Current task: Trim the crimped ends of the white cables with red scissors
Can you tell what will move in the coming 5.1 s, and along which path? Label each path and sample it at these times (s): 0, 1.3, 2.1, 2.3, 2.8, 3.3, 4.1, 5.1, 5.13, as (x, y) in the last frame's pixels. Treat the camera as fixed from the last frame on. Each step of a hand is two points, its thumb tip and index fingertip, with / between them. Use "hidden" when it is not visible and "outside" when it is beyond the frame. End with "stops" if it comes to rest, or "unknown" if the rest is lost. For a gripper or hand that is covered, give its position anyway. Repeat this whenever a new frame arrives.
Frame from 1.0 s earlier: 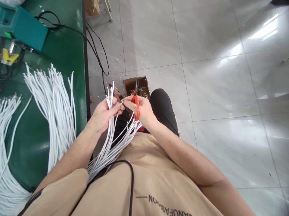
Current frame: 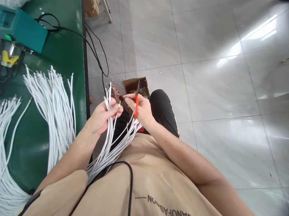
red scissors: (137, 100) (132, 100) (128, 106) (133, 100) (133, 99) (131, 99) (138, 99) (130, 103) (130, 103)
left hand: (122, 106)/(112, 107) (120, 104)/(113, 102) stops
right hand: (126, 99)/(125, 101) (122, 100)/(126, 105) (129, 107)/(133, 110) (125, 102)/(126, 105) (120, 99)/(121, 102) (120, 99)/(121, 102) (129, 98)/(130, 101) (130, 105)/(134, 108) (130, 105)/(134, 108)

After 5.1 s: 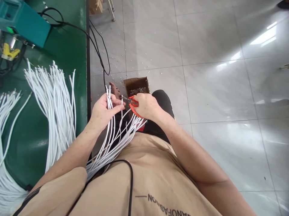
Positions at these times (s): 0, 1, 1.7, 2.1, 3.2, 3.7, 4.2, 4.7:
red scissors: (131, 102) (135, 95) (136, 96) (137, 98) (135, 101) (130, 102) (131, 105) (131, 105)
left hand: (124, 106)/(116, 100) (124, 105)/(115, 100) (125, 105)/(115, 100) (123, 104)/(117, 98) (124, 105)/(123, 94) (125, 107)/(121, 96) (123, 104)/(115, 100) (122, 104)/(115, 101)
right hand: (131, 104)/(136, 107) (127, 98)/(125, 100) (124, 94)/(126, 100) (128, 97)/(129, 100) (133, 99)/(137, 105) (123, 99)/(125, 103) (133, 107)/(135, 110) (134, 108)/(137, 110)

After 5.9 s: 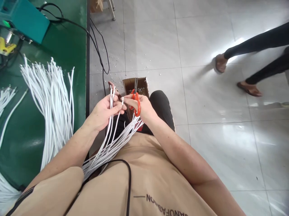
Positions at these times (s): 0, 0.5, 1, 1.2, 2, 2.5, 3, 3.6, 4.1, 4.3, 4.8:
red scissors: (135, 98) (137, 98) (137, 97) (136, 90) (131, 100) (129, 102) (129, 105) (135, 96) (136, 97) (140, 95) (131, 99)
left hand: (125, 105)/(117, 102) (124, 105)/(118, 101) (122, 101)/(123, 98) (123, 103)/(125, 100) (121, 102)/(111, 100) (122, 103)/(113, 100) (121, 103)/(113, 103) (123, 103)/(115, 103) (123, 104)/(116, 101) (123, 105)/(122, 97) (125, 107)/(122, 96)
right hand: (125, 99)/(124, 101) (127, 96)/(127, 100) (128, 95)/(127, 96) (124, 89)/(123, 91) (126, 101)/(130, 105) (132, 104)/(133, 106) (133, 106)/(134, 109) (123, 99)/(122, 100) (124, 97)/(124, 99) (132, 93)/(130, 94) (119, 99)/(121, 102)

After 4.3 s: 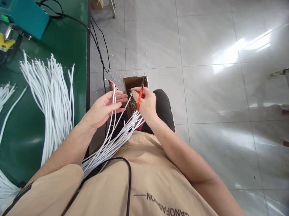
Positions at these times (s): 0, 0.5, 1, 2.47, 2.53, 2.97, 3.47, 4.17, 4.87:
red scissors: (141, 94) (132, 97) (130, 103) (135, 96) (136, 96) (135, 97) (134, 90) (130, 99) (130, 102)
left hand: (124, 103)/(123, 95) (126, 105)/(122, 94) (124, 103)/(116, 100) (125, 103)/(117, 100) (125, 103)/(118, 99) (125, 103)/(117, 104) (123, 99)/(124, 102) (123, 100)/(118, 94) (123, 101)/(121, 98)
right hand: (133, 91)/(131, 93) (120, 97)/(121, 101) (131, 103)/(134, 107) (126, 99)/(124, 98) (126, 99)/(125, 100) (126, 96)/(126, 100) (121, 91)/(121, 94) (126, 102)/(131, 105) (131, 103)/(134, 106)

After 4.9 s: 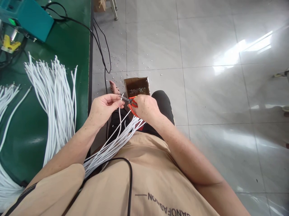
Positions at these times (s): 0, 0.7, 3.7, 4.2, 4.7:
red scissors: (131, 103) (134, 101) (155, 103) stops
bundle of white cables: (52, 106) (52, 106) (52, 106) (64, 134) (49, 137)
left hand: (124, 102)/(122, 99) (123, 101)/(122, 98) (27, 109)/outside (74, 110)/(64, 104) (32, 113)/(21, 107)
right hand: (132, 104)/(135, 107) (131, 102)/(134, 106) (157, 104)/(157, 105) stops

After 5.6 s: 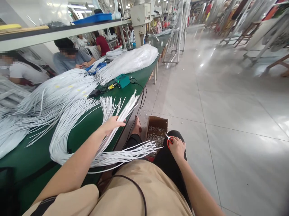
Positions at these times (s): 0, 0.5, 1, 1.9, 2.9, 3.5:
red scissors: (169, 140) (169, 140) (168, 134) (164, 120) (163, 123) (162, 123)
bundle of white cables: (111, 133) (108, 120) (132, 139) (143, 125) stops
left hand: (125, 124)/(125, 122) (131, 111)/(136, 111) (164, 134)/(164, 137) (155, 125)/(150, 123) (154, 124)/(150, 121) (154, 124)/(153, 120)

